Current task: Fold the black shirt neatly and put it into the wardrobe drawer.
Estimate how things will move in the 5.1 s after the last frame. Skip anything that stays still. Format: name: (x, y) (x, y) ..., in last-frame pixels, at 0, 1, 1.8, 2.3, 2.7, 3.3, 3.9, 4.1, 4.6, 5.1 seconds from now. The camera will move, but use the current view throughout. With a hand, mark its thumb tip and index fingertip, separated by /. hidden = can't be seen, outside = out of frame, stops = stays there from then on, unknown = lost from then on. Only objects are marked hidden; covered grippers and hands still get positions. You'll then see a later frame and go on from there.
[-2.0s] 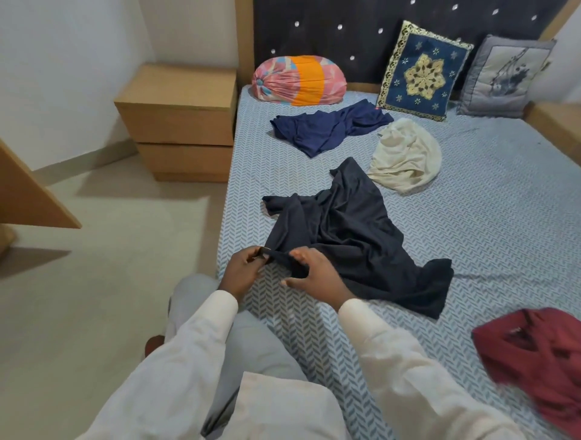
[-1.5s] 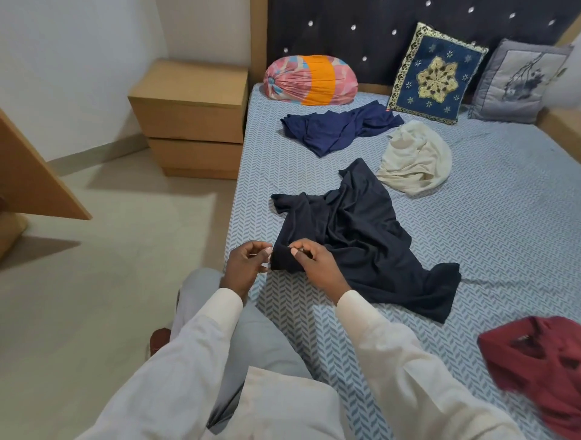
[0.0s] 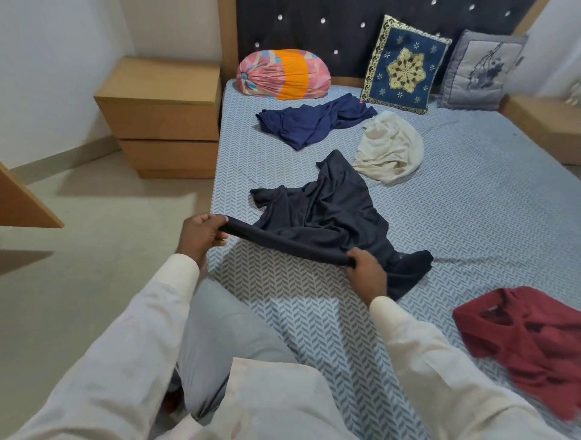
black shirt: (331, 220) (322, 227) (324, 223) (337, 105) (375, 14) (322, 188) (319, 235) (321, 244) (324, 237) (326, 235)
left hand: (224, 218)/(225, 221) (226, 251)/(237, 250) (221, 244)/(219, 243) outside outside (232, 243)/(244, 242) (235, 301)/(236, 289) (235, 313)/(234, 302) (312, 294)/(321, 264) (311, 299)/(318, 254)
right hand: (349, 265)/(348, 261) (378, 270)/(374, 260) (362, 281)/(368, 274) (422, 72)/(436, 53) (440, 55)/(441, 53) (386, 232)/(386, 226) (411, 277)/(413, 279) (409, 312)/(407, 308) (412, 280)/(427, 291) (446, 277)/(449, 273)

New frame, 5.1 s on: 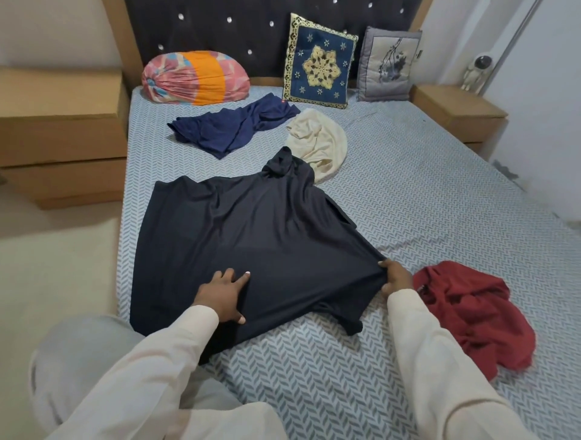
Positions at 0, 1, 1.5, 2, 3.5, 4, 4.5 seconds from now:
black shirt: (254, 247) (252, 257) (248, 262) (249, 260) (219, 241) (220, 245) (239, 231)
left hand: (245, 319)/(248, 269) (232, 326)/(231, 291) (220, 342)/(223, 302) (204, 327)/(200, 299) (132, 182)/(133, 186) (144, 187)/(133, 193) (149, 258)/(126, 257)
right hand: (376, 268)/(378, 264) (377, 285)/(388, 293) (359, 318)/(357, 312) (322, 282)/(322, 279) (237, 174)/(235, 172) (236, 179)/(233, 164) (210, 255)/(202, 242)

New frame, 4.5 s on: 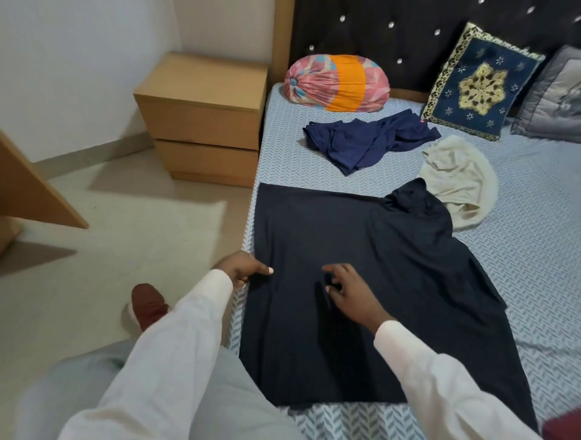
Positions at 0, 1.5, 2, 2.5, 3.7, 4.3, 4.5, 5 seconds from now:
black shirt: (372, 277) (389, 312) (376, 301) (372, 288) (366, 276) (373, 276) stops
left hand: (271, 274)/(253, 268) (253, 395)/(253, 384) (360, 313)/(358, 277) (369, 293)/(364, 241) (362, 272)/(355, 212) (362, 273)/(358, 214) (364, 271)/(363, 219) (397, 334)/(404, 308)
right hand: (330, 290)/(324, 271) (372, 416)/(376, 399) (503, 341)/(507, 336) (509, 296)/(512, 295) (439, 203)/(440, 208) (422, 230)/(421, 225) (450, 241)/(450, 229) (503, 330)/(510, 348)

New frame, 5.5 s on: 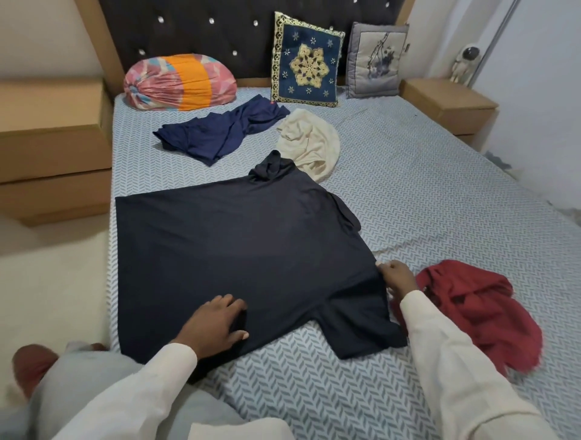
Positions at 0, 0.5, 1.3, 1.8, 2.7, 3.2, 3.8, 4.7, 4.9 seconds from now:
black shirt: (245, 259) (244, 272) (240, 263) (239, 234) (233, 233) stops
left hand: (249, 330)/(246, 307) (179, 398)/(184, 371) (143, 373)/(143, 375) (122, 284)/(124, 271) (239, 300)/(236, 265) stops
right hand: (371, 265)/(386, 277) (377, 304)/(386, 293) (311, 300)/(308, 299) (277, 239)/(275, 236) (308, 265)/(303, 256) (350, 234)/(357, 233) (318, 217)/(325, 226) (316, 200)/(316, 198) (334, 207)/(333, 203)

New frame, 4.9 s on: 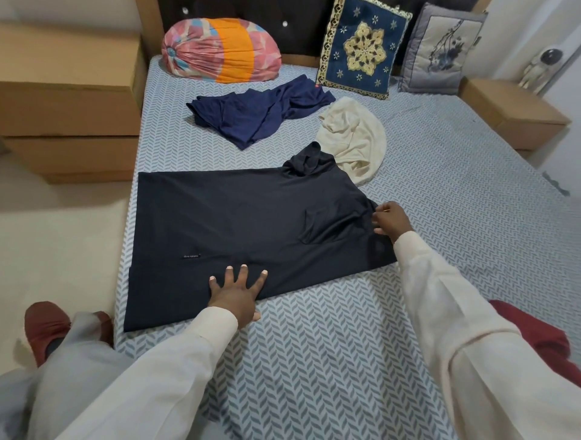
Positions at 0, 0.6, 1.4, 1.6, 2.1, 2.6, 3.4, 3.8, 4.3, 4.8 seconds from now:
black shirt: (259, 232) (259, 235) (259, 232) (259, 233) (256, 231) (255, 233) (250, 240) (246, 241) (273, 252) (270, 250)
left hand: (260, 312)/(263, 268) (260, 310)/(263, 269) (215, 286)/(200, 265) (215, 288)/(200, 268) (214, 287)/(200, 266) (216, 287)/(200, 264) (152, 184)/(160, 169) (143, 189)/(147, 185) (131, 266)/(141, 260) (214, 243)/(205, 219)
right hand: (376, 220)/(375, 215) (393, 257)/(399, 262) (315, 224)/(320, 225) (316, 206)/(326, 208) (363, 209)/(364, 213) (326, 225)/(328, 223) (285, 174)/(276, 161) (299, 174)/(294, 172) (316, 243)/(317, 239) (289, 225)/(297, 205)

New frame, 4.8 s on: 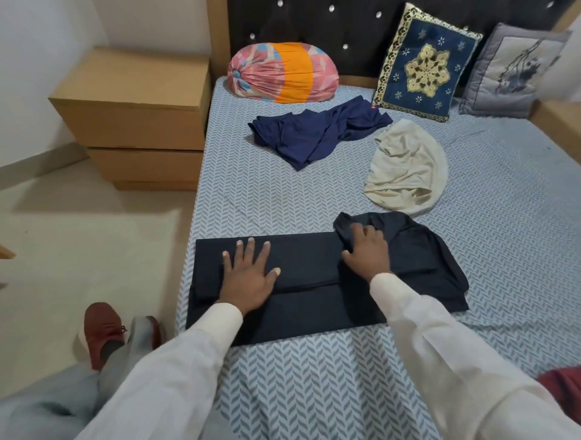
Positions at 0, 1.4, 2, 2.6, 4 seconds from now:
black shirt: (327, 279) (323, 280) (315, 282) stops
left hand: (273, 268)/(264, 242) (235, 269)/(229, 243) (234, 264)/(231, 244) (298, 276)/(286, 246) (295, 276)/(286, 247)
right hand: (346, 254)/(356, 234) (340, 242)/(345, 224) (452, 273)/(467, 273) (411, 234)/(421, 242) (418, 234)/(405, 228)

